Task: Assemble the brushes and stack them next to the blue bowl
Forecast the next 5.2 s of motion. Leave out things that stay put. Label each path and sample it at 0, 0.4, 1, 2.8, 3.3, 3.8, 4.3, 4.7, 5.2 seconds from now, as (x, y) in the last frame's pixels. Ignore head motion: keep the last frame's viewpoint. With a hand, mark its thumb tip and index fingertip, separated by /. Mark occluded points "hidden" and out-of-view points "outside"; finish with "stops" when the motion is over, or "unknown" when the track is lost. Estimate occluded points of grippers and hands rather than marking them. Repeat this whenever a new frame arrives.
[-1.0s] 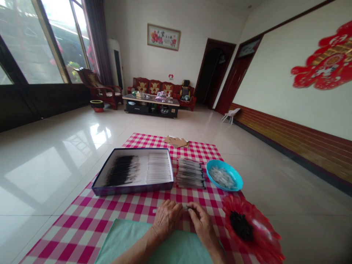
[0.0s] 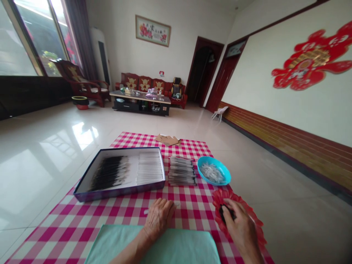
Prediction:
clear pen barrel: (160, 210) (163, 209) (158, 208) (138, 181) (161, 206) (162, 212) (166, 211) (166, 219) (168, 209)
left hand: (173, 206)/(173, 209) (173, 207)/(174, 209) (169, 203)/(171, 203) (152, 178)/(148, 186) (163, 193)/(168, 205) (172, 214)/(170, 216) (170, 212)/(171, 214) (173, 215)/(172, 227) (173, 210)/(172, 218)
right hand: (224, 207)/(222, 200) (182, 206)/(179, 203) (210, 196)/(208, 196) (186, 206)/(183, 201) (179, 211)/(174, 207) (178, 209)/(175, 208) (181, 207)/(177, 214) (181, 215)/(177, 216) (189, 204)/(179, 204)

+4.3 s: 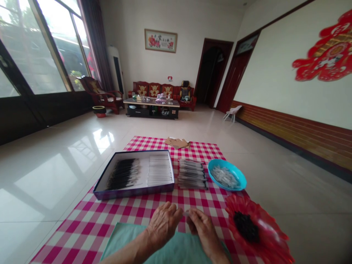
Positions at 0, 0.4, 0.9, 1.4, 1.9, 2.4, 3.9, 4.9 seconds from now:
clear pen barrel: (175, 214) (175, 222) (177, 211) (171, 217) (164, 217) (173, 223) (159, 180) hidden
clear pen barrel: hidden hidden hidden hidden hidden hidden (192, 187) (193, 197)
clear pen cap: hidden hidden (189, 209) (188, 216) (208, 216) (246, 203) hidden hidden
left hand: (180, 215)/(180, 218) (183, 218)/(181, 231) (182, 213)/(181, 221) (181, 219)/(180, 220) (176, 216)/(176, 230) (184, 222)/(186, 232) (164, 181)/(166, 180) (172, 208)/(175, 212)
right hand: (190, 210)/(187, 218) (190, 218)/(186, 219) (198, 208)/(188, 207) (192, 214)/(189, 220) (209, 219)/(204, 212) (246, 203)/(243, 199) (190, 207)/(186, 206) (195, 201)/(191, 197)

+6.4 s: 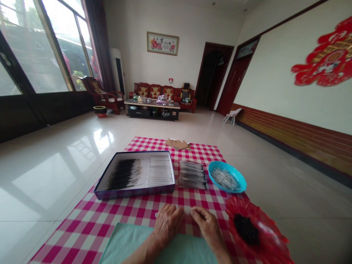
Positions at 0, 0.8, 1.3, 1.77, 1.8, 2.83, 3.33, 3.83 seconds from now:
right hand: (192, 211)/(191, 211) (193, 215)/(192, 211) (194, 212)/(191, 212) (194, 211)/(191, 214) (194, 211)/(191, 215) (248, 222)/(244, 220) (195, 212)/(191, 210) (220, 204)/(216, 205)

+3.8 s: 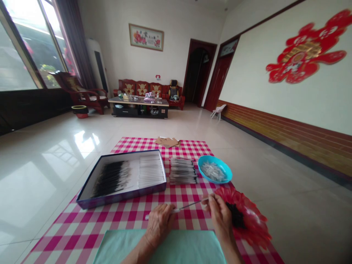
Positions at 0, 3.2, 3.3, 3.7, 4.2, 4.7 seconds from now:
clear pen barrel: (162, 213) hidden hidden (147, 194) (175, 195) (171, 202)

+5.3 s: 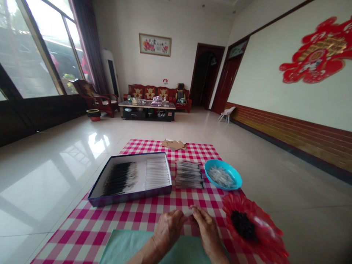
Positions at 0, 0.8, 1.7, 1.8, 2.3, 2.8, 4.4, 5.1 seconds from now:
clear pen barrel: (179, 219) (181, 214) (179, 226) (177, 221) (177, 221) (177, 223) (156, 183) hidden
clear pen cap: hidden (192, 208) (195, 208) (197, 205) (221, 178) hidden hidden hidden
left hand: (186, 216)/(183, 226) (186, 214)/(185, 216) (184, 217)/(184, 226) (184, 215)/(184, 222) (181, 213)/(184, 216) (181, 214)/(183, 217) (161, 183)/(162, 187) (165, 190)/(167, 197)
right hand: (194, 209)/(191, 207) (197, 208)/(191, 206) (204, 204)/(201, 198) (202, 204)/(200, 198) (220, 178)/(219, 177) (226, 172)/(226, 170) (191, 207)/(187, 202) (188, 194)/(182, 188)

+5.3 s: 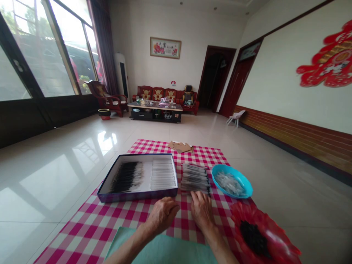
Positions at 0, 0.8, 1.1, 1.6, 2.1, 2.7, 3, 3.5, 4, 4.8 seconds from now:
clear pen barrel: (195, 194) (187, 212) (188, 212) (178, 215) (177, 218) (177, 218) (178, 218) (178, 218) (177, 219) (175, 219)
left hand: (178, 206)/(179, 215) (179, 213)/(182, 213) (174, 211)/(178, 213) (189, 216)/(190, 217) (187, 217)/(189, 220) (188, 217)/(189, 221) (188, 217)/(189, 221) (188, 218)/(190, 221) (188, 219)/(189, 222) (186, 216)/(188, 220)
right hand: (196, 200)/(190, 193) (193, 213)/(190, 207) (204, 211)/(202, 209) (197, 211)/(195, 217) (197, 216)/(196, 215) (198, 216)/(196, 214) (198, 216)/(197, 209) (199, 217)/(196, 217) (198, 215)/(195, 217) (228, 214)/(225, 210)

